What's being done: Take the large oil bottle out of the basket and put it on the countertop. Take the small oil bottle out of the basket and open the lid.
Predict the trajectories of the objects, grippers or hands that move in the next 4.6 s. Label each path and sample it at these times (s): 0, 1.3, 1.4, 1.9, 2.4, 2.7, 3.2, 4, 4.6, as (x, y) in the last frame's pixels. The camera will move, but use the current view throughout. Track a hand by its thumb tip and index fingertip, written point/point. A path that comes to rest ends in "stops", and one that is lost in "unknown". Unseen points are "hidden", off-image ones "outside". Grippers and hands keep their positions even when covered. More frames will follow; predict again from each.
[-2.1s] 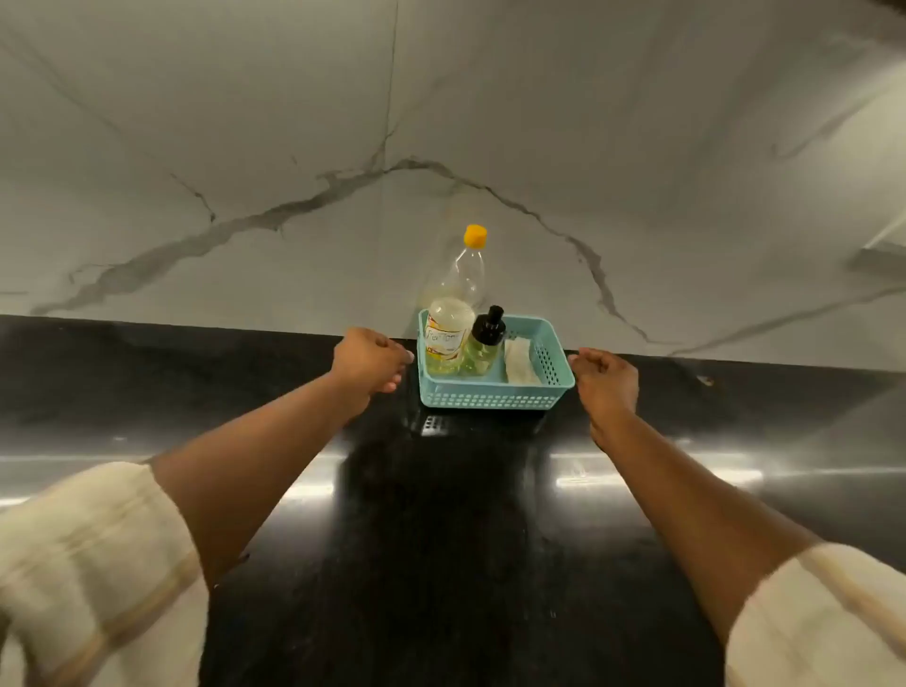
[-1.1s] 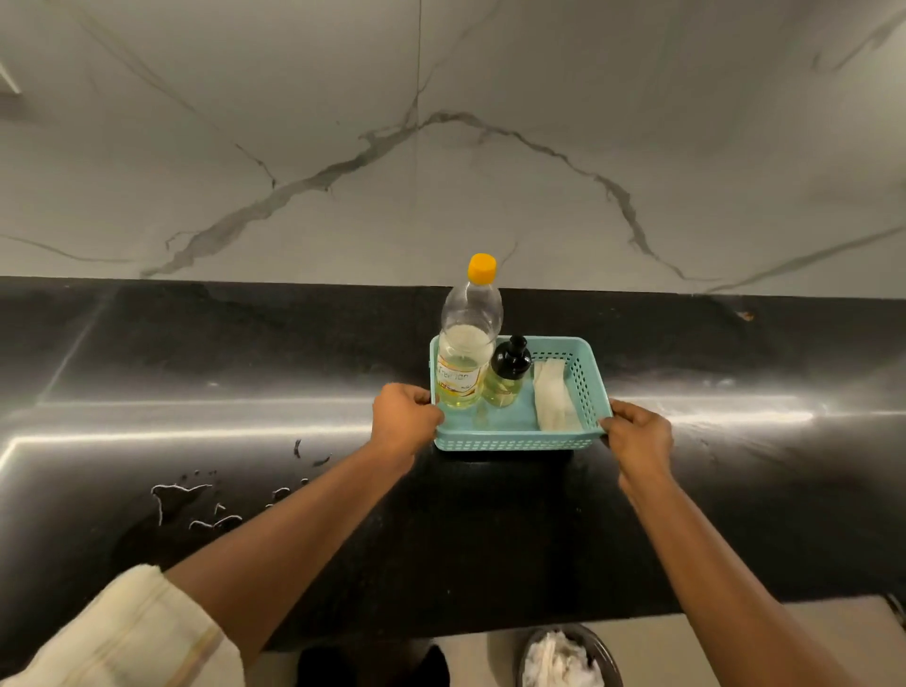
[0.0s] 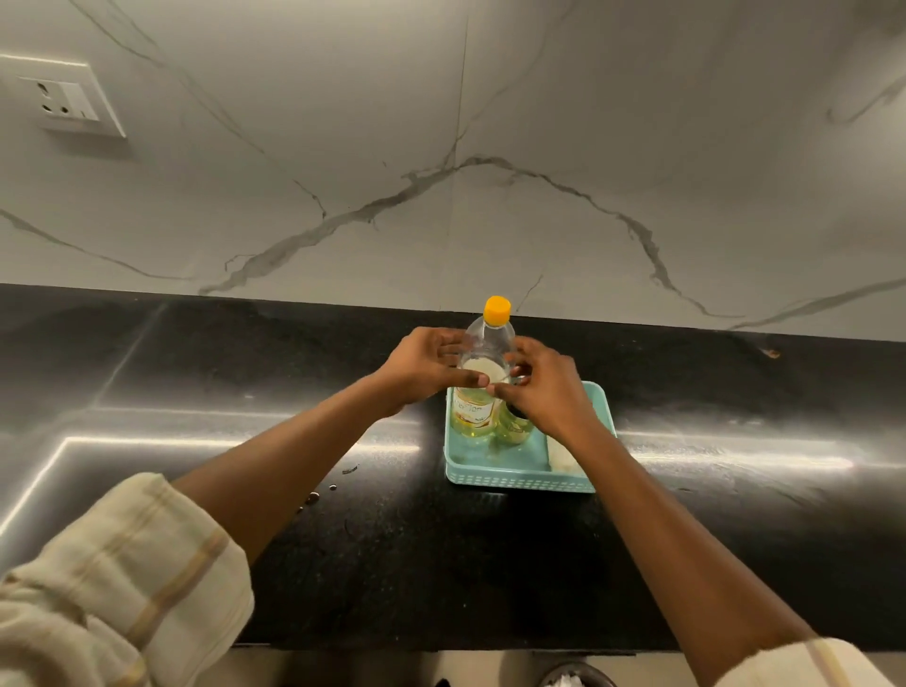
large plastic oil bottle: (483, 373) (112, 395) stops
small glass oil bottle: (512, 425) (512, 425) (512, 425) (512, 425) (515, 424) (515, 423) (477, 315) (225, 123) (270, 249)
black spout lid: (520, 398) (520, 398) (520, 398) (520, 398) (525, 398) (526, 398) (499, 270) outside (219, 166)
yellow bottle cap: (497, 307) (55, 322) (51, 320) (33, 319) stops
left hand: (482, 385)/(472, 344) (95, 403)/(63, 371) (99, 404)/(53, 367) (294, 425)/(290, 403) (485, 414)/(501, 401) (484, 416)/(510, 401) (461, 349)/(462, 289) (205, 161)/(185, 91) (258, 290)/(247, 224)
right hand: (487, 387)/(502, 347) (120, 400)/(108, 344) (117, 402)/(111, 336) (469, 379)/(496, 344) (504, 434)/(530, 398) (503, 428)/(527, 399) (464, 326)/(481, 279) (229, 111)/(197, 34) (253, 262)/(253, 181)

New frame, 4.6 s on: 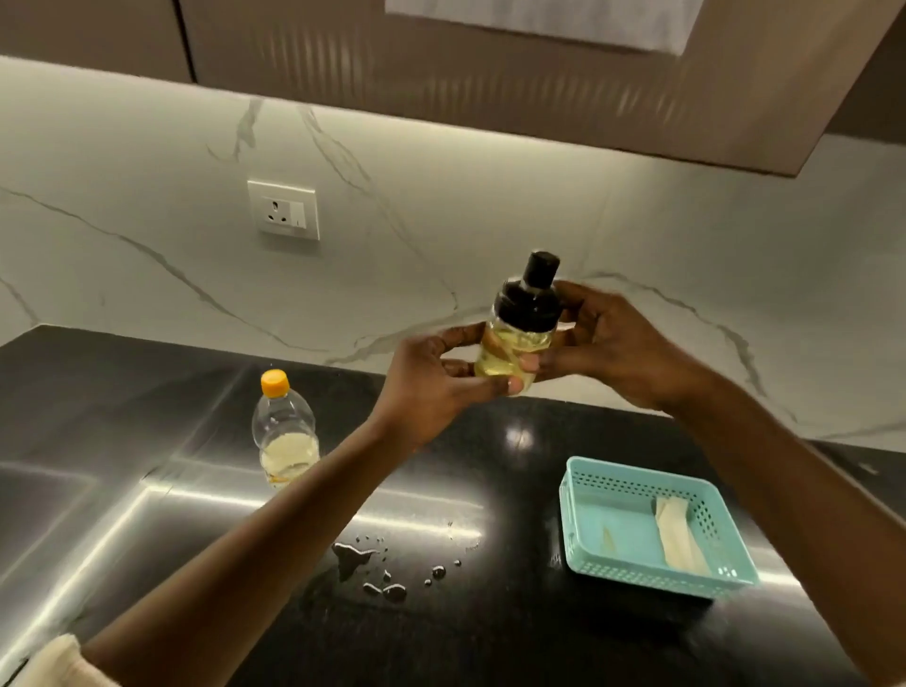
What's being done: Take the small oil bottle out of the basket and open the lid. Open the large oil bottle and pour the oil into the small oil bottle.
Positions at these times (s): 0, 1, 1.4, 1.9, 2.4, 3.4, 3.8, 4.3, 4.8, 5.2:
large plastic oil bottle: (287, 439) (287, 439) (287, 439) (287, 439) (287, 439) (287, 439) (294, 458) stops
small glass oil bottle: (512, 350) (488, 585) stops
black spout lid: (531, 296) (498, 557) (499, 551) (493, 557) (495, 565) (542, 618) (556, 633) stops
yellow bottle cap: (275, 381) (275, 381) (275, 381) (275, 381) (275, 381) (275, 381) (275, 382) (276, 380) (345, 389) (376, 483)
left hand: (515, 382)/(502, 331) (505, 609)/(495, 551) (518, 593)/(503, 547) (519, 601)/(506, 557) (518, 601)/(504, 556) (378, 515)/(353, 477) (304, 411)/(281, 391) stops
right hand: (529, 362)/(517, 301) (501, 602)/(500, 545) (478, 579)/(496, 541) (499, 575)/(500, 555) (513, 585)/(486, 537) (518, 651)/(544, 610) (259, 386)/(293, 394) (276, 384)/(280, 377) (344, 398)/(345, 385) (387, 482)/(384, 480)

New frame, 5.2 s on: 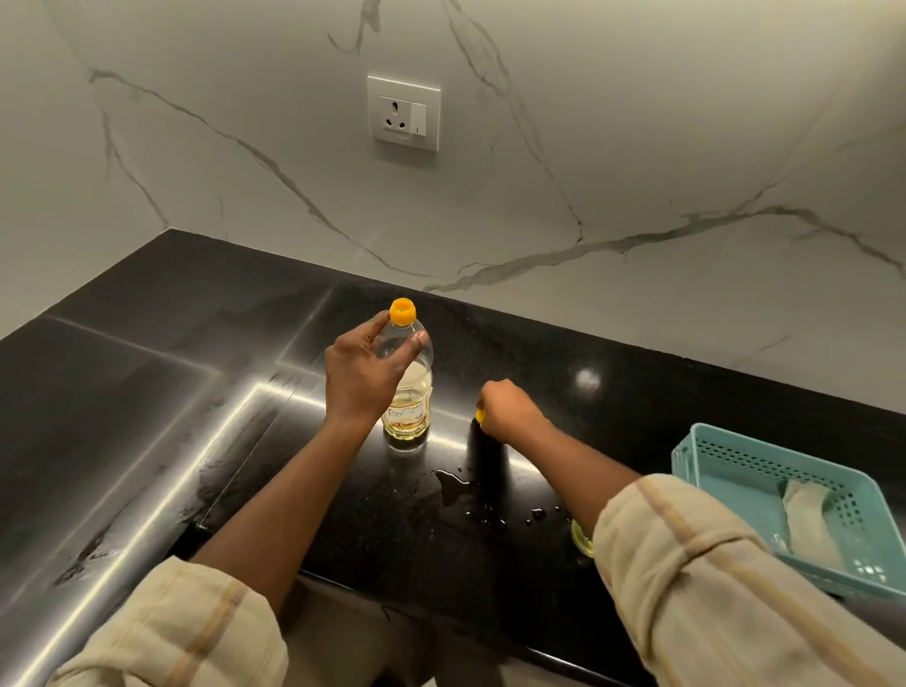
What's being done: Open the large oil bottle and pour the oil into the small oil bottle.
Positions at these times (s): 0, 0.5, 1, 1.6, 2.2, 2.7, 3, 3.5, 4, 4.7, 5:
large plastic oil bottle: (406, 378) (406, 374) (406, 376) (437, 343) (501, 209) (513, 138) (520, 114) (525, 84) (527, 77) (516, 78) (511, 73)
small glass oil bottle: (582, 537) (582, 537) (613, 526) (629, 466) (685, 340) (700, 320) (706, 321) stops
left hand: (422, 337)/(406, 312) (432, 351)/(393, 309) (438, 381)/(406, 350) (471, 378)/(461, 293) (534, 261)/(595, 125) (531, 206)/(634, 57) (539, 189)/(661, 46) (548, 174)/(691, 38) (540, 173)/(685, 41) (539, 176)/(674, 34) (534, 170)/(668, 27)
right hand: (493, 416)/(489, 413) (518, 421)/(525, 376) (569, 535)/(636, 506) (578, 476)/(620, 455) (628, 351)/(681, 291) (639, 331)/(689, 267) (645, 333)/(692, 268) (640, 340)/(690, 273) (646, 341)/(694, 273) (648, 334)/(694, 266) (643, 332)/(690, 266)

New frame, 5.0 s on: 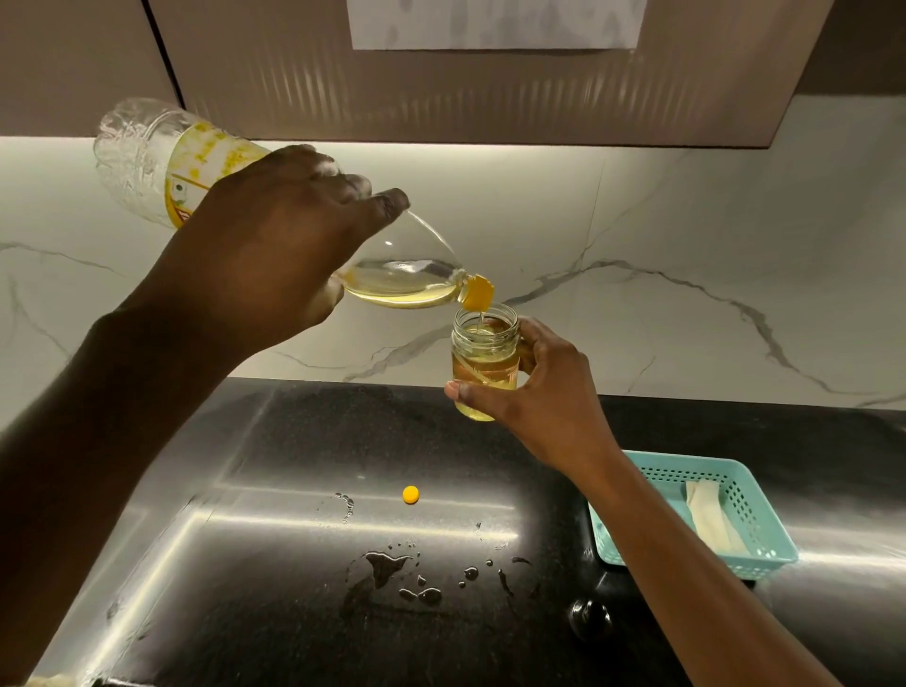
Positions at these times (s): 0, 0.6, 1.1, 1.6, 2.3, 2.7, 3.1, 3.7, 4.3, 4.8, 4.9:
large plastic oil bottle: (297, 222) (301, 222) (302, 222) (303, 226) (309, 242) (324, 272) (368, 357) (304, 473) (310, 484) stops
small glass oil bottle: (486, 363) (488, 364) (492, 363) (489, 361) (491, 359) (495, 365) (493, 393) (517, 550) (526, 579) (493, 586) (493, 586)
left hand: (334, 279)/(389, 184) (335, 284)/(389, 187) (336, 279)/(390, 185) (337, 279)/(390, 182) (343, 279)/(383, 183) (360, 315)/(380, 206) (396, 401)/(385, 304) (324, 484)/(297, 437) (328, 493)/(294, 452) (332, 491)/(295, 449) (335, 489)/(296, 449)
right hand: (450, 379)/(484, 323) (455, 380)/(488, 324) (457, 379)/(492, 322) (455, 378)/(489, 322) (455, 381)/(486, 327) (458, 383)/(494, 329) (464, 418)/(498, 369) (486, 579)/(518, 529) (496, 609)/(529, 559) (452, 527)/(456, 493) (416, 513)/(415, 482)

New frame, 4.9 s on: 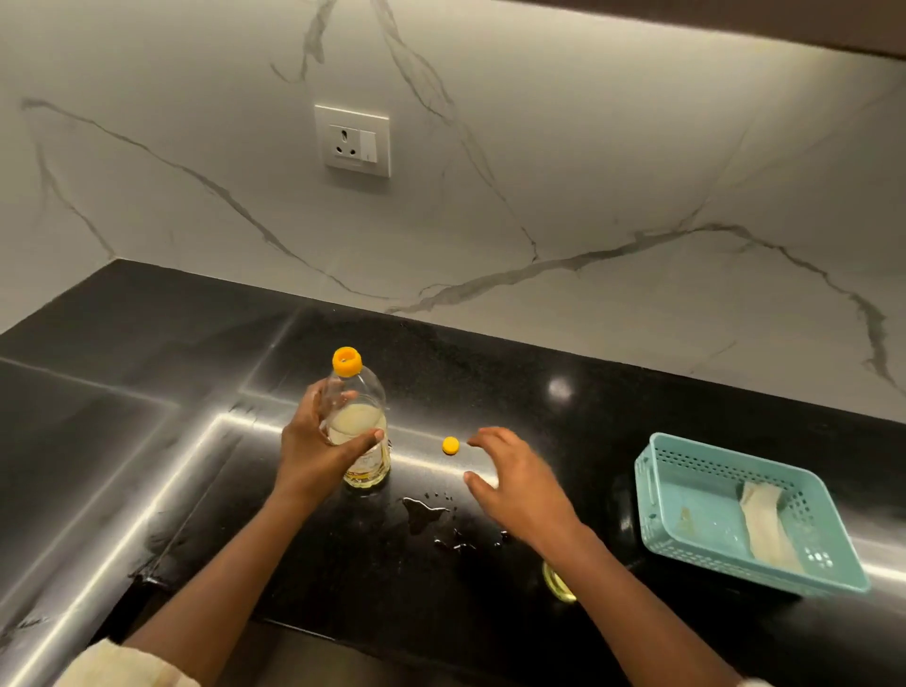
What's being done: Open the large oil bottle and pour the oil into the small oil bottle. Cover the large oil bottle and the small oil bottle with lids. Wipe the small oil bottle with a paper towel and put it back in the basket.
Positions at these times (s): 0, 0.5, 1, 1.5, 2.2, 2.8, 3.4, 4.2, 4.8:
small glass oil bottle: (559, 582) (559, 582) (559, 582) (559, 582) (559, 582) (585, 569) (571, 574) (579, 577) (598, 578)
black spout lid: (631, 604) (631, 604) (631, 604) (631, 604) (631, 604) (650, 571) (578, 550) stops
yellow bottle cap: (450, 446) (455, 460) (344, 349) (341, 350) stops
left hand: (384, 436)/(345, 385) (379, 434)/(340, 379) (379, 433)/(340, 378) (377, 433)/(340, 380) (375, 442)/(300, 394) (597, 604)/(577, 529) (598, 601)/(585, 550) (599, 595)/(588, 547) (602, 605)/(584, 541)
right hand: (467, 474)/(467, 440) (460, 460)/(454, 455) (340, 359)/(324, 342) (318, 360)/(348, 347) (651, 517)/(649, 512) (627, 594)/(633, 536) (589, 576)/(596, 558) (564, 556)/(589, 545) (761, 530)/(779, 519)

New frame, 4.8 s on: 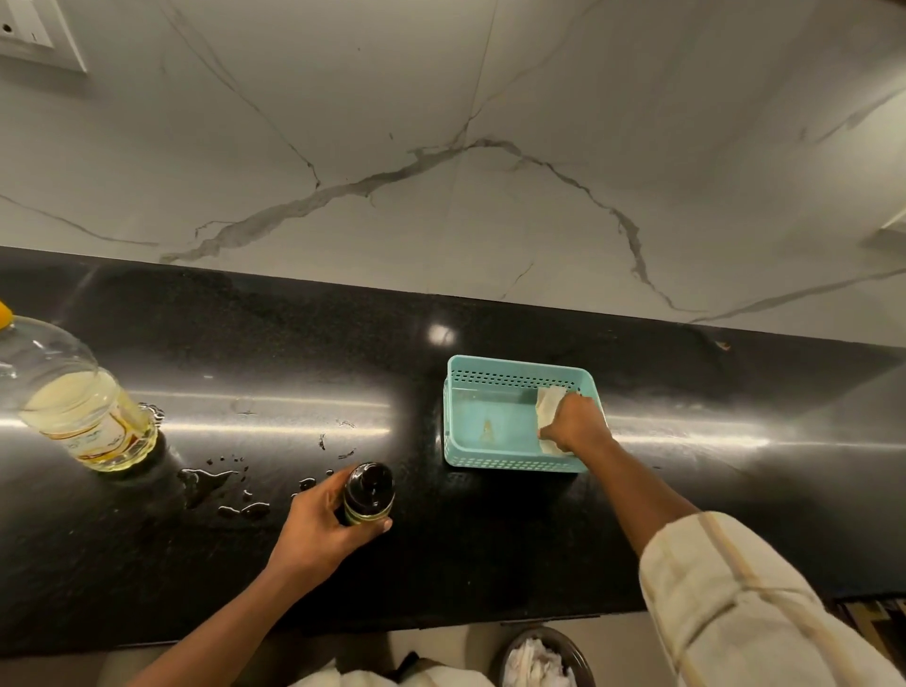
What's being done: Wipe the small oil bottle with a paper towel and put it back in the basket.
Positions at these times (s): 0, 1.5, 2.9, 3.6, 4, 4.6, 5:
small glass oil bottle: (362, 507) (300, 418) (218, 367) (224, 364) (241, 345) (222, 352) (224, 361)
black spout lid: (371, 487) (304, 368) (186, 286) (191, 283) (216, 263) (202, 274) (189, 283)
white folded paper towel: (551, 416) (294, 419) (175, 341) (264, 361) (261, 383) (234, 417) (266, 408)
left hand: (391, 530)/(377, 474) (346, 429)/(333, 384) (253, 366)/(243, 296) (253, 367)/(238, 288) (280, 358)/(261, 278) (259, 366)/(241, 283) (255, 374)/(242, 292)
right hand: (543, 429)/(559, 416) (313, 414)/(330, 398) (265, 366)/(246, 300) (298, 362)/(277, 370) (299, 371)/(274, 343) (304, 383)/(249, 386) (322, 373)/(273, 376)

